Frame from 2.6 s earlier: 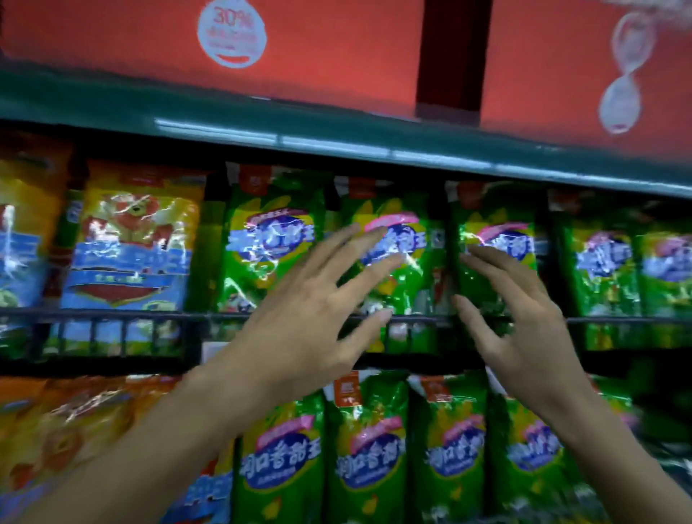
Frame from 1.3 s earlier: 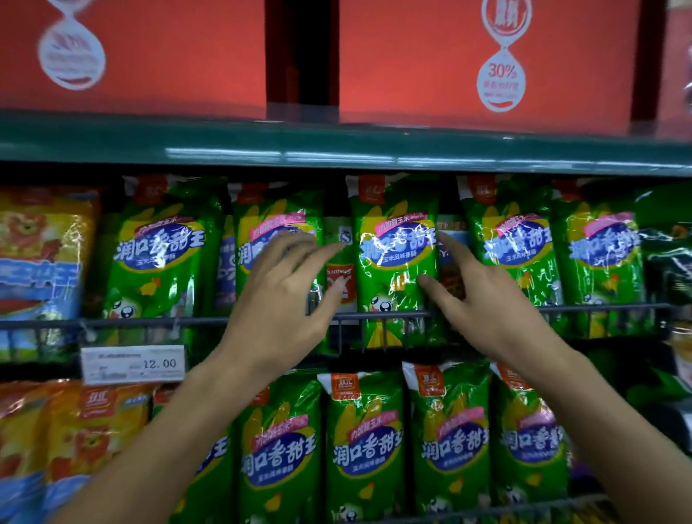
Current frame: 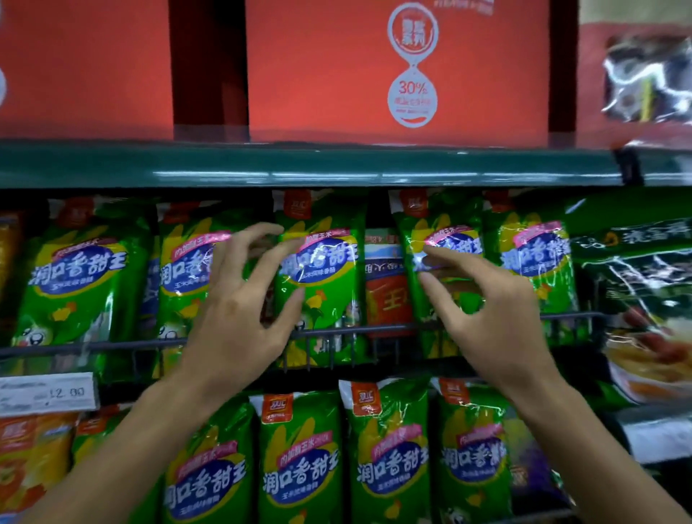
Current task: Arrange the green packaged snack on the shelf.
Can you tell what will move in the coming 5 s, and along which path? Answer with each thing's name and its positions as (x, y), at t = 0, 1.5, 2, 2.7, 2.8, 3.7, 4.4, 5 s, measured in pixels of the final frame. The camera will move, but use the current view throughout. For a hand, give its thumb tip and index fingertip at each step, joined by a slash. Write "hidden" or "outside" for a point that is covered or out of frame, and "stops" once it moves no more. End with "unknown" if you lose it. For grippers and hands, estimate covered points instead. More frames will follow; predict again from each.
large green corn sausage pack: (320, 277) (320, 277) (320, 277) (320, 277) (320, 277) (307, 276) (292, 276) (292, 276)
large green corn sausage pack: (446, 270) (426, 273) (429, 273) (424, 273) (422, 275) (418, 271) stops
left hand: (303, 288)/(296, 241) (395, 281)/(391, 230) (406, 297)/(409, 251) (402, 298)/(408, 246) (399, 297)/(404, 246) (284, 295)/(285, 256) (165, 302)/(159, 253) (168, 305)/(149, 239)
right hand: (420, 280)/(426, 247) (455, 292)/(463, 249) (446, 294)/(464, 233) (451, 286)/(457, 231) (449, 292)/(452, 235) (324, 280)/(341, 229) (258, 292)/(264, 269) (192, 312)/(210, 277)

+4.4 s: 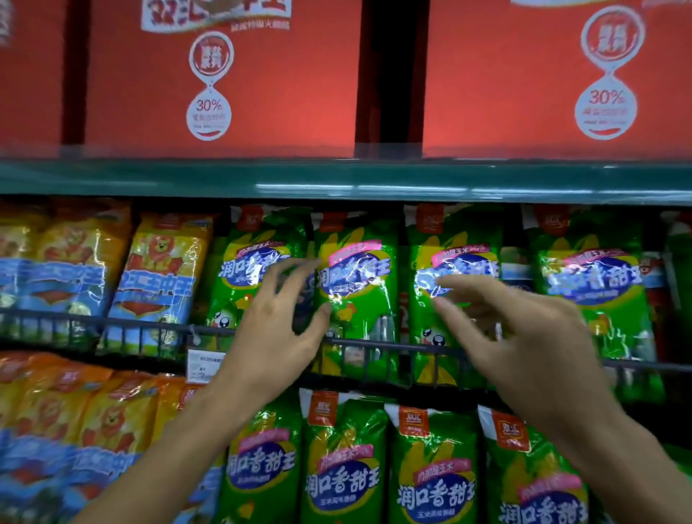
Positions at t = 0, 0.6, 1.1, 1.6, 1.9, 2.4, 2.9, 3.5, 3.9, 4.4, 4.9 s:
large green corn sausage pack: (357, 294) (349, 291) (347, 289) (343, 286) stops
large green corn sausage pack: (595, 297) (595, 297) (595, 297) (595, 297) (595, 297) (595, 297) (595, 297) (595, 297) (595, 297) (595, 299) (575, 300)
left hand: (331, 303)/(327, 258) (329, 306)/(316, 244) (326, 310)/(327, 254) (345, 321)/(358, 275) (363, 323)/(369, 277) (425, 331)/(431, 274) (432, 327)/(440, 274) (432, 325)/(439, 275) (435, 324)/(438, 276) (602, 348)/(584, 279) (578, 341)/(560, 300)
right hand: (438, 305)/(441, 281) (359, 315)/(369, 284) (356, 325)/(370, 284) (348, 333)/(362, 280) (437, 311)/(451, 260) (457, 321)/(482, 273) (468, 317)/(489, 256) (479, 301)/(487, 244) (480, 305)/(488, 247) (632, 322)/(644, 270) (629, 317)/(634, 267)

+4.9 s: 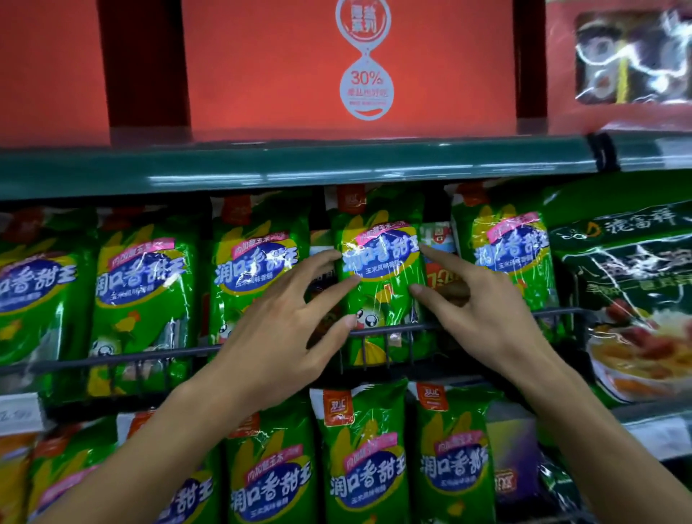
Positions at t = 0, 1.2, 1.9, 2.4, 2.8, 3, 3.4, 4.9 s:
large green corn sausage pack: (508, 259) (483, 263) (484, 266) (495, 297) stops
small green corn sausage pack: (454, 456) (454, 456) (454, 456) (454, 456) (454, 456) (454, 455) (459, 452) (511, 446)
left hand: (354, 317)/(358, 277) (470, 263)/(442, 216) (481, 280)/(493, 235) (479, 338)/(474, 296) outside/(436, 449) outside/(431, 462) outside/(444, 455) (519, 483)/(497, 491)
right hand: (412, 285)/(420, 239) (522, 269)/(517, 241) (514, 280)/(520, 234) (545, 348)/(552, 303) (490, 487)/(500, 435) (472, 492)/(485, 441) (476, 478)/(482, 437) (548, 460)/(543, 440)

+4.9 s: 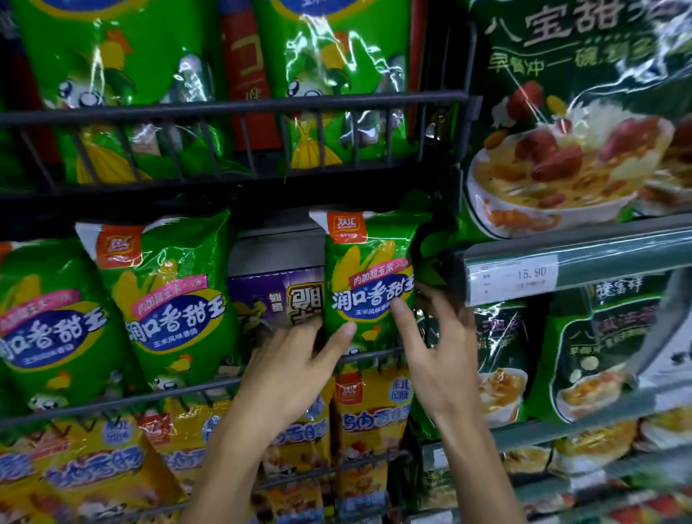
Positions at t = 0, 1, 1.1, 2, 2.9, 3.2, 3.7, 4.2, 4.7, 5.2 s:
small green corn sausage pack: (368, 286) (366, 276) (368, 277) (374, 286) (384, 286) stops
small green corn sausage pack: (168, 311) (168, 311) (168, 311) (168, 311) (165, 308) (184, 283) (268, 294) (267, 292) (254, 295) (251, 291)
left hand: (353, 322)/(348, 327) (356, 304)/(355, 248) (356, 303)/(355, 249) (354, 317)/(349, 320) (115, 392)/(93, 318) (132, 366)/(119, 296) (235, 347)/(240, 324) (239, 339)/(243, 333) (229, 343)/(225, 314) (244, 300)/(227, 238)
right hand: (394, 299)/(405, 280) (366, 299)/(386, 246) (365, 295)/(389, 241) (397, 327)/(418, 292) (193, 337)/(227, 320) (217, 313)/(247, 280) (293, 328)/(316, 296) (295, 319)/(312, 297) (280, 326)/(294, 302) (256, 293)/(275, 238)

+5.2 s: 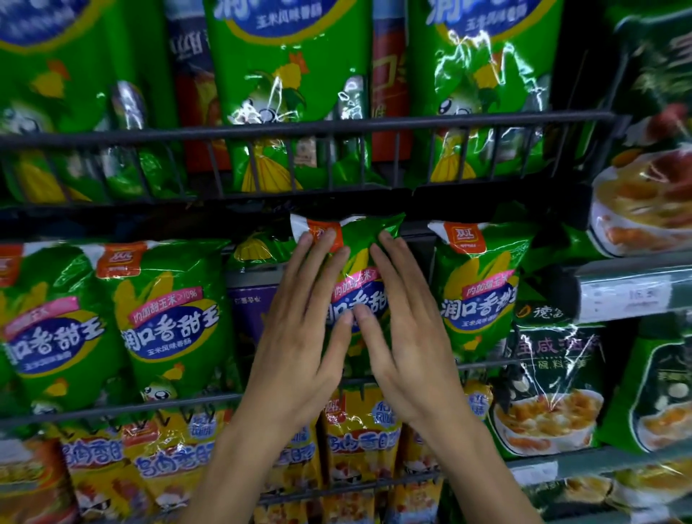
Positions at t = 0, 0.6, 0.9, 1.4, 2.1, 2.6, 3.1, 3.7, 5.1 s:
small green corn sausage pack: (353, 297) (347, 305) (347, 305) (347, 305) (347, 305) (347, 305) (352, 304) (369, 303) (361, 307)
small green corn sausage pack: (168, 324) (168, 324) (168, 324) (166, 317) (219, 321) (231, 320) stops
left hand: (350, 306)/(339, 245) (258, 365)/(241, 311) (129, 395)/(85, 333) (101, 395)/(90, 329) (187, 365)/(198, 340) (202, 363)/(207, 325) (351, 413)/(296, 319) (364, 390)/(336, 309) (201, 383)/(178, 316)
right hand: (361, 300)/(380, 247) (356, 360)/(371, 305) (232, 392)/(245, 329) (184, 355)/(231, 319) (248, 353)/(279, 315) (266, 361)/(292, 312) (360, 350)/(404, 300) (381, 346)/(414, 296) (286, 384)/(306, 321)

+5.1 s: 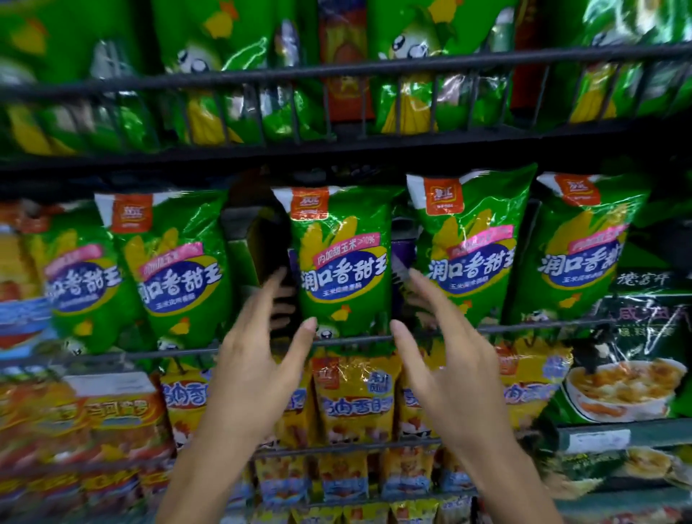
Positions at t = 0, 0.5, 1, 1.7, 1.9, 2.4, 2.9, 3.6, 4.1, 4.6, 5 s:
small green corn sausage pack: (175, 276) (175, 276) (175, 276) (175, 276) (175, 276) (175, 276) (175, 276) (181, 275) (227, 277) (242, 274) (240, 275)
left hand: (319, 322)/(289, 263) (332, 316)/(312, 272) (419, 331)/(414, 272) (497, 286)/(477, 219) (435, 317)/(427, 263) (323, 310)/(304, 279) (321, 315)/(313, 292) (133, 342)/(125, 281) (189, 338)/(156, 271) (202, 304)/(209, 287) (203, 305)/(211, 288)
right hand: (395, 327)/(414, 269) (386, 306)/(398, 259) (477, 296)/(487, 246) (475, 269)/(489, 217) (475, 298)/(490, 251) (371, 326)/(399, 271) (367, 316)/(401, 270) (186, 311)/(230, 267) (236, 307)/(266, 279) (248, 303)/(282, 271) (252, 308)/(281, 266)

